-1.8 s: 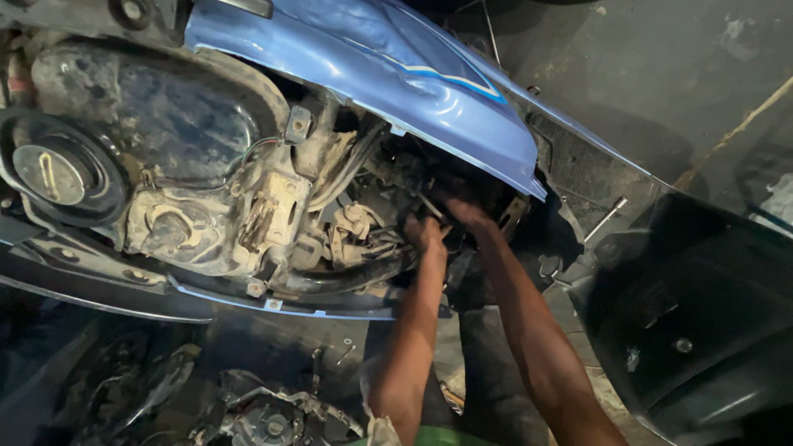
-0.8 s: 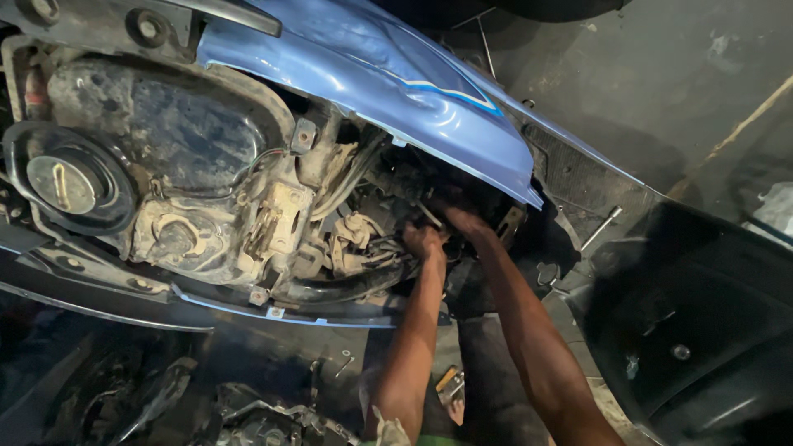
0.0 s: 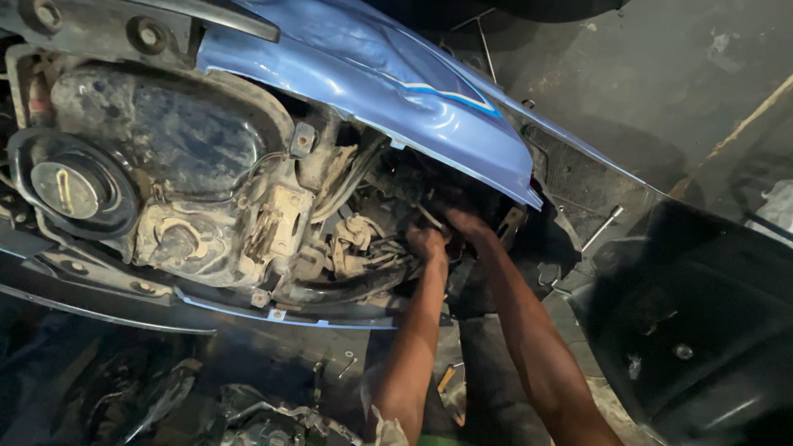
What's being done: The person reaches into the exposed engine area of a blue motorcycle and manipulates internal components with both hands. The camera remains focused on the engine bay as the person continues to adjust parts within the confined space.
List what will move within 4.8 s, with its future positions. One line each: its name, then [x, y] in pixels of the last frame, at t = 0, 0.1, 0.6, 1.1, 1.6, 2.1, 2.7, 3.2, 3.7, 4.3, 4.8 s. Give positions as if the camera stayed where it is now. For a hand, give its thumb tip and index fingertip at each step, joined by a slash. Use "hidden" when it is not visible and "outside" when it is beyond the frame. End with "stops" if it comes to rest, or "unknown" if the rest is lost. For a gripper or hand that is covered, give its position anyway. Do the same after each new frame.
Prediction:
left hand: [425, 192]/[423, 186] [425, 191]/[419, 187] [429, 198]/[415, 181] [430, 208]/[418, 188] [430, 214]/[419, 186] [424, 198]/[419, 185] [424, 194]/[418, 183] [429, 195]/[422, 188] [429, 201]/[421, 201] [366, 196]/[364, 193] [382, 187]/[388, 184]
right hand: [420, 197]/[420, 178] [419, 196]/[421, 179] [420, 199]/[418, 189] [418, 201]/[415, 203] [422, 193]/[417, 179] [419, 190]/[418, 192] [422, 189]/[410, 193] [422, 190]/[417, 204] [421, 185]/[417, 195] [420, 187]/[416, 192] [417, 194]/[414, 184]

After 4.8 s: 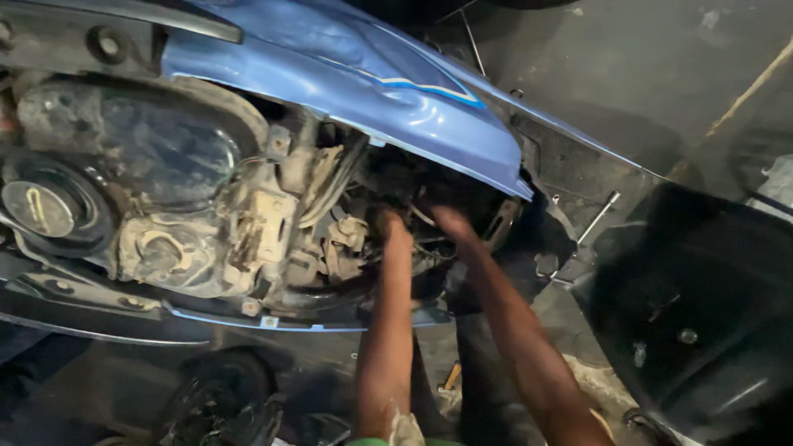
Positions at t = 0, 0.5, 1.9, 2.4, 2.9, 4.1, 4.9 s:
dark metal carburetor with hose: [405, 193] [408, 192] [419, 203] [407, 201] [408, 192] stops
left hand: [373, 186]/[380, 183] [396, 184]/[386, 182] [401, 189]/[413, 186] [391, 183]/[399, 175] [392, 191]/[397, 190] [397, 184]/[399, 184] [391, 189]/[392, 183]
right hand: [408, 192]/[404, 181] [400, 200]/[394, 177] [418, 233]/[412, 212] [405, 191]/[418, 175] [409, 199]/[403, 157] [410, 192]/[421, 158] [399, 194]/[412, 166]

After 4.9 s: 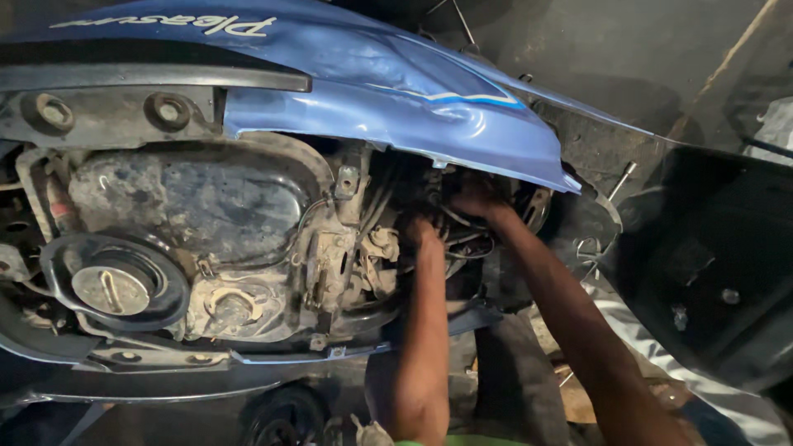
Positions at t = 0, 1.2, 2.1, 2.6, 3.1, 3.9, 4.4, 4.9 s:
left hand: [415, 194]/[414, 187] [438, 198]/[434, 201] [432, 198]/[422, 191] [434, 197]/[429, 192] [429, 208]/[419, 205] [440, 218]/[434, 214] [440, 211]/[435, 200] [439, 213]/[436, 207]
right hand: [431, 200]/[437, 170] [435, 204]/[444, 185] [443, 199]/[451, 183] [426, 193]/[439, 157] [436, 198]/[438, 151] [481, 192]/[477, 174] [443, 210]/[439, 194] [433, 208]/[434, 188]

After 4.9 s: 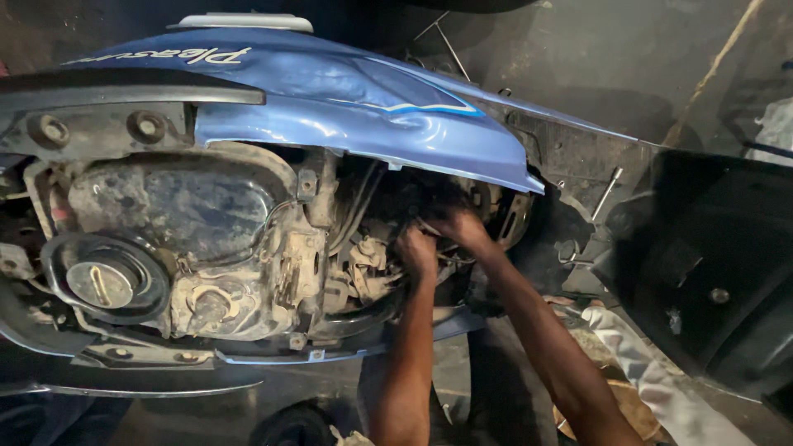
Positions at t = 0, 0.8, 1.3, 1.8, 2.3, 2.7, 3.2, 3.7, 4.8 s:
left hand: [423, 222]/[420, 215] [424, 221]/[424, 217] [428, 205]/[421, 204] [422, 212]/[421, 204] [423, 204]/[416, 191] [425, 201]/[414, 188] [425, 198]/[406, 184] [427, 191]/[412, 182] [428, 191]/[411, 179]
right hand: [410, 214]/[411, 196] [443, 196]/[458, 190] [426, 205]/[415, 180] [430, 207]/[424, 178] [419, 210]/[402, 177] [446, 206]/[439, 175] [450, 193]/[450, 169] [454, 187]/[462, 168] [464, 182]/[471, 174]

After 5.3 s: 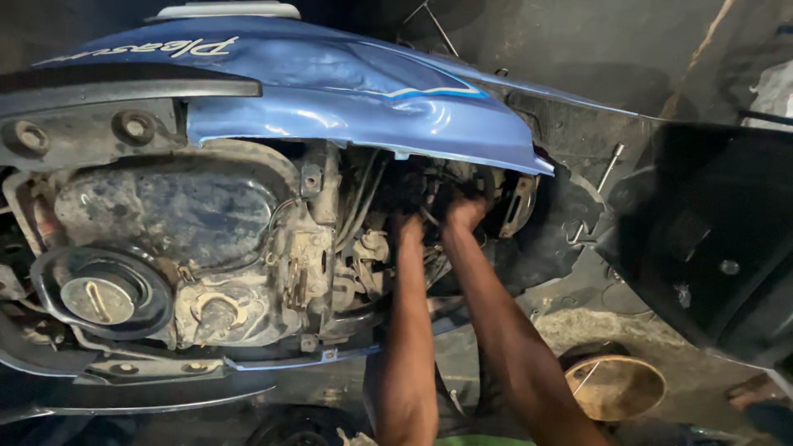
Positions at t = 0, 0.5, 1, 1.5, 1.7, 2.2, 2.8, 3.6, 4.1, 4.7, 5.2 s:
left hand: [428, 175]/[413, 169] [435, 168]/[415, 161] [440, 174]/[421, 167] [429, 176]/[415, 170] [429, 177]/[416, 171] [432, 182]/[416, 174] [418, 189]/[413, 192] [417, 181]/[375, 180] [420, 188]/[381, 181] [423, 189]/[387, 165] [425, 179]/[397, 172]
right hand: [464, 173]/[474, 167] [461, 176]/[471, 172] [448, 172]/[459, 170] [433, 164]/[448, 165] [432, 162]/[449, 165] [442, 180]/[458, 187] [438, 180]/[449, 188] [435, 173]/[445, 183] [443, 169]/[455, 157] [457, 174]/[461, 163] [433, 198]/[450, 195]

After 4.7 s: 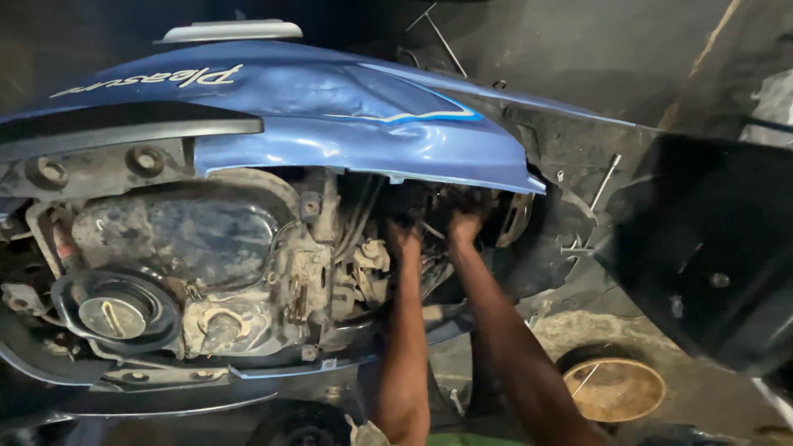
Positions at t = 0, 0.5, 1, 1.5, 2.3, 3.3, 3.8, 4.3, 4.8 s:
right hand: [454, 188]/[458, 176] [431, 210]/[448, 206] [424, 212]/[427, 178] [426, 209]/[441, 198] [454, 192]/[462, 178] [454, 184]/[459, 173] [450, 184]/[454, 170] [444, 183]/[450, 173] [451, 190]/[453, 180]

